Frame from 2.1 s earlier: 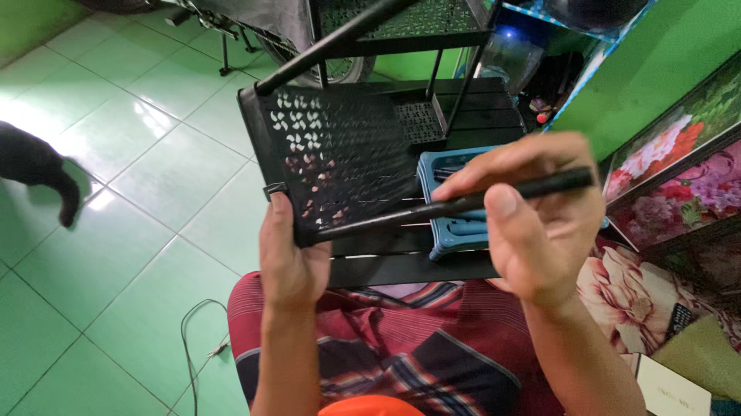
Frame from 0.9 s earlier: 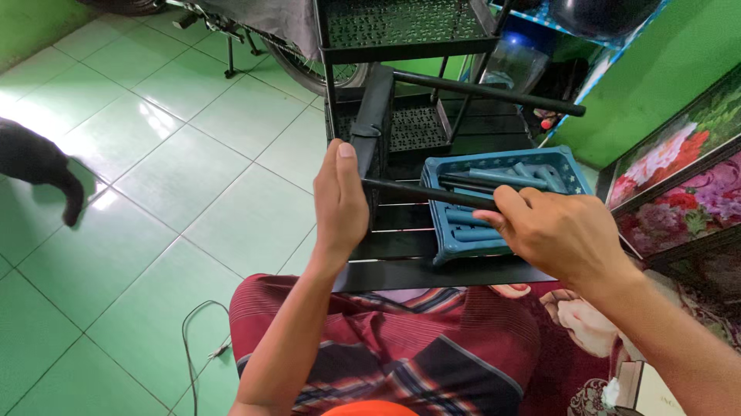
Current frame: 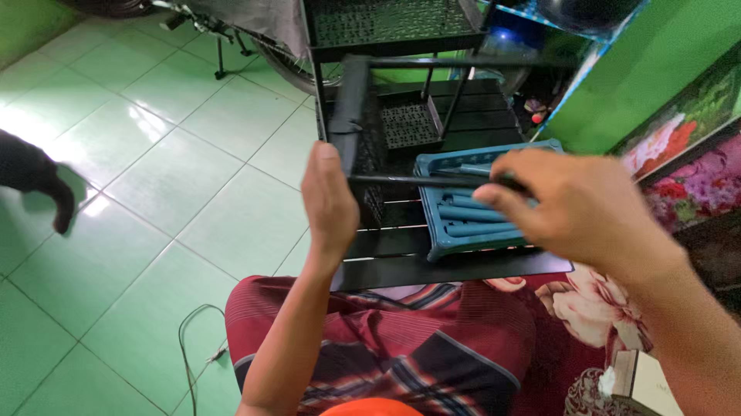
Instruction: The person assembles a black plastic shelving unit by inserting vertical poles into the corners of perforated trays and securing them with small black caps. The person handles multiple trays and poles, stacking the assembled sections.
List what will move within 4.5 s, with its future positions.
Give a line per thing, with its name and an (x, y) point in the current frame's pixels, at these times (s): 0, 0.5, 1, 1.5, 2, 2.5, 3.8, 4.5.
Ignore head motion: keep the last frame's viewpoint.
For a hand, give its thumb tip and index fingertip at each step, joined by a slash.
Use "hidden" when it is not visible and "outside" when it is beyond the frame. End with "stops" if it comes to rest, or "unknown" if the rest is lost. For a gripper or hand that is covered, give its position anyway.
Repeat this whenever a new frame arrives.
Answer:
black perforated tray: (357, 139) (321, 155) (358, 212) (404, 196) (390, 204) (375, 211) (371, 216) (354, 172)
black plastic pole: (446, 181) (307, 149) (181, 130) (319, 59) (295, 82) (249, 116) (248, 121) (176, 108)
black plastic pole: (473, 175) (473, 175) (473, 175) (473, 175) (473, 175) (490, 172) (500, 161) (598, 157)
left hand: (322, 148)/(334, 169) (215, 154)/(247, 138) (255, 158)/(280, 151) (326, 178)/(358, 165) (356, 230)/(360, 202) (344, 241)/(353, 219) (337, 243)/(354, 222) (351, 218)/(372, 191)
right hand: (488, 194)/(510, 178) (526, 162)/(504, 174) (447, 195)/(433, 181) (459, 200)/(447, 185) (510, 180)/(510, 178) (507, 193)/(510, 180) (506, 186)/(516, 175) (529, 151)/(518, 188)

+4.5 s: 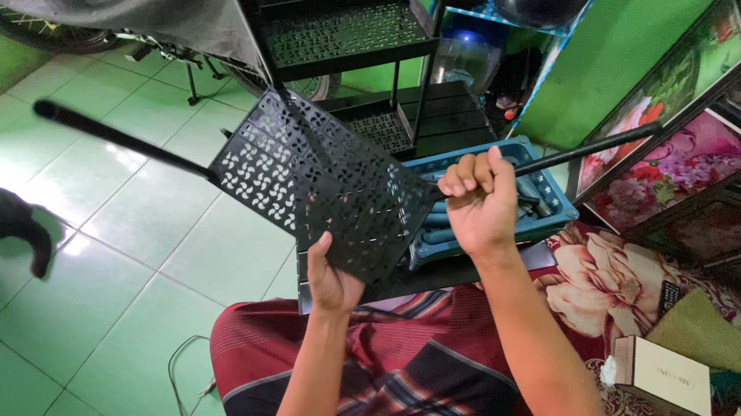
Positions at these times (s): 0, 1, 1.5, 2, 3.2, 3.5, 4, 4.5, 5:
black perforated tray: (324, 187) (307, 151) (274, 142) (263, 147) (264, 153) (260, 149) (269, 148) (288, 141) (287, 142)
black plastic pole: (127, 142) (142, 66) (97, 84) (138, 79) (126, 87) (134, 88) (159, 83) (168, 81) (166, 80)
black plastic pole: (544, 163) (501, 190) (484, 201) (475, 227) (468, 173) (455, 182) (476, 220) (481, 208) (455, 216)
left hand: (325, 235)/(346, 204) (372, 240)/(364, 195) (370, 222)/(354, 190) (369, 217)/(356, 195) (368, 222)/(349, 203) (355, 223)/(343, 203) (361, 214)/(351, 195) (384, 213)/(374, 203) (380, 215)/(355, 184)
right hand: (497, 149)/(490, 187) (468, 149)/(426, 159) (414, 205)/(408, 231) (401, 213)/(400, 227) (442, 157)/(431, 213) (415, 175)/(418, 225) (417, 199)/(419, 242) (473, 212)/(424, 235) (609, 142)/(519, 212)

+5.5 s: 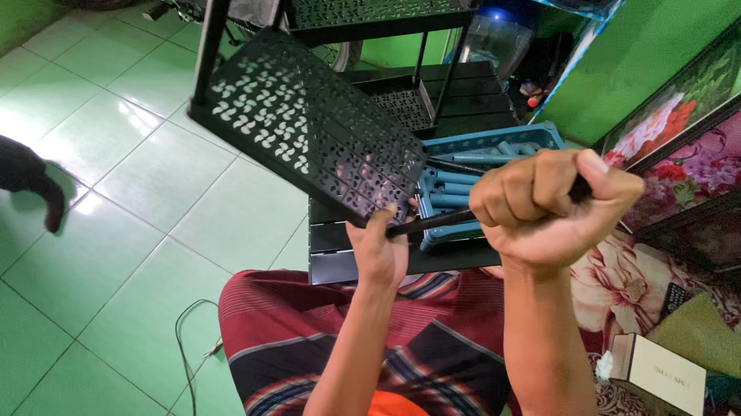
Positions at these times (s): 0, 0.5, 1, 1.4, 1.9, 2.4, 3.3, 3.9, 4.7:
black perforated tray: (307, 127) (293, 136) (299, 127) (309, 139) (305, 137) (293, 134) (294, 129) (360, 156) (353, 174)
black plastic pole: (211, 46) (211, 54) (210, 46) (211, 48) (201, 45) (203, 43) (156, 34) (276, 36) (255, 38)
black plastic pole: (486, 210) (473, 214) (470, 208) (438, 199) (434, 206) (435, 218) (313, 281) (264, 288) (232, 230)
left hand: (391, 208)/(372, 179) (381, 215)/(360, 189) (382, 211)/(360, 179) (370, 213)/(355, 177) (369, 211)/(359, 183) (362, 211)/(345, 185) (321, 225)/(330, 182) (278, 224)/(344, 201) (399, 254)/(385, 217)
right hand: (593, 154)/(559, 212) (576, 164)/(537, 218) (584, 154)/(524, 211) (558, 152)/(494, 157) (536, 154)/(488, 214) (529, 173)/(479, 218) (423, 151)/(418, 149) (423, 205)/(411, 194) (442, 203)/(426, 220)

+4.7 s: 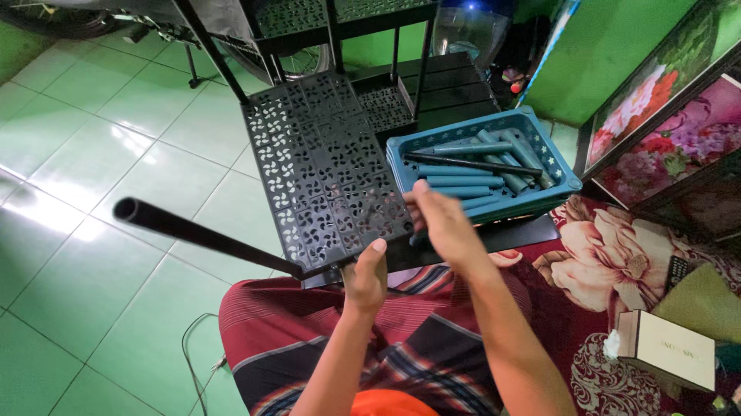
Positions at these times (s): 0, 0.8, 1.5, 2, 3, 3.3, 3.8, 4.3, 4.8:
black perforated tray: (326, 171) (336, 168) (336, 165) (331, 169) (329, 173) (314, 176) (276, 171) (266, 166) (278, 171)
black plastic pole: (208, 46) (214, 32) (206, 23) (197, 29) (204, 44) (181, 40) (180, 23) (180, 18) (209, 18)
black plastic pole: (211, 239) (310, 217) (311, 205) (301, 227) (282, 254) (269, 261) (296, 186) (330, 160) (319, 151)
black plastic pole: (472, 164) (473, 164) (572, 135) (532, 139) (522, 152) (487, 149) (448, 160) (460, 169) (448, 178)
left hand: (380, 246)/(364, 211) (405, 221)/(401, 210) (411, 218)/(407, 208) (407, 225)/(401, 216) (398, 237)/(389, 223) (390, 239)/(380, 227) (359, 233)/(355, 221) (361, 227)/(371, 215) (366, 235)/(369, 224)
right hand: (418, 191)/(406, 209) (495, 175)/(494, 163) (539, 127)/(540, 171) (486, 149)/(481, 177) (483, 142)/(481, 188) (449, 146)/(455, 192) (402, 168)/(416, 209) (409, 174)/(415, 212) (417, 180)/(404, 209)

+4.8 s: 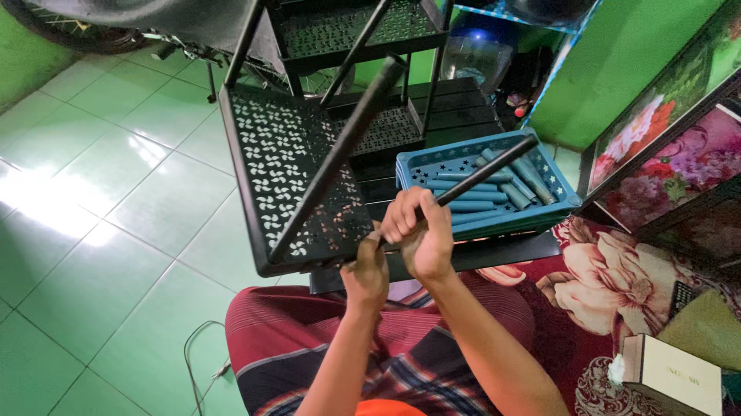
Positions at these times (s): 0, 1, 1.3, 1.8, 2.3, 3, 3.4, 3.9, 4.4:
black perforated tray: (295, 179) (251, 160) (261, 156) (272, 151) (263, 149) (271, 182) (268, 184) (272, 182) (278, 173)
black plastic pole: (244, 37) (203, 39) hidden hidden hidden (237, 70) (229, 73) (243, 72) (254, 69)
black plastic pole: (336, 162) (354, 168) (392, 175) (416, 187) (336, 121) (165, 158) (180, 167) (210, 167) (177, 172)
black plastic pole: (461, 188) (408, 229) (411, 231) (418, 231) (403, 210) (332, 205) (334, 203) (347, 211) (333, 215)
left hand: (376, 245)/(380, 234) (329, 240)/(328, 237) (333, 239)/(338, 236) (336, 237)/(339, 234) (326, 222)/(318, 216) (312, 237)/(312, 246) (315, 237)/(317, 244) (318, 238)/(317, 237) (321, 242)/(323, 248)
right hand: (430, 191)/(417, 218) (421, 240)/(456, 221) (421, 244)/(457, 223) (422, 243)/(453, 223) (467, 182)/(443, 187) (359, 137)/(362, 198) (359, 141)/(355, 193) (385, 155)/(364, 203) (334, 172)/(339, 207)

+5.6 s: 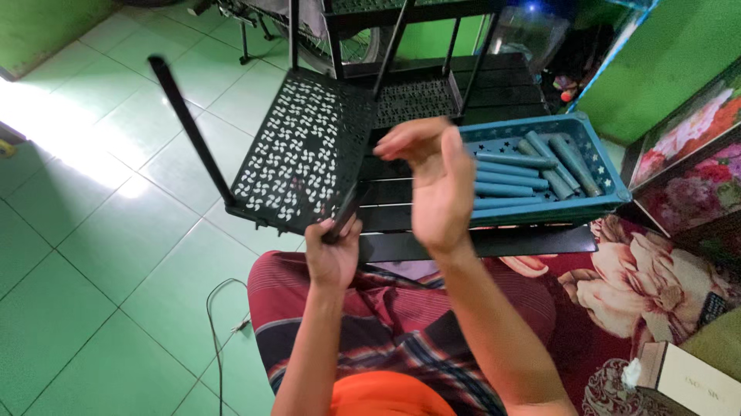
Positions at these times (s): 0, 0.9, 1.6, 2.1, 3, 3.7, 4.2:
black perforated tray: (301, 153) (387, 142) (428, 133) (471, 144) (458, 121) (445, 134) (466, 138)
black plastic pole: (293, 30) (456, 27) (496, 27) (546, 36) (517, 19) (521, 28) (550, 27)
black plastic pole: (192, 131) (265, 42) (337, 52) (369, 54) (333, 57) (330, 39) (350, 43)
black plastic pole: (351, 202) (250, 121) (396, 141) (420, 127) (394, 171) (334, 111) (367, 105)
left hand: (326, 224)/(327, 224) (314, 182)/(336, 185) (386, 185)/(399, 189) (404, 189)/(415, 191) (378, 177)/(398, 178) (363, 172)/(378, 171) (380, 170)/(399, 176)
right hand: (458, 132)/(403, 150) (469, 149)/(479, 141) (455, 182)/(465, 144) (411, 161)/(401, 173) (378, 190)/(385, 204) (529, 175)/(532, 178) (489, 152)/(480, 139)

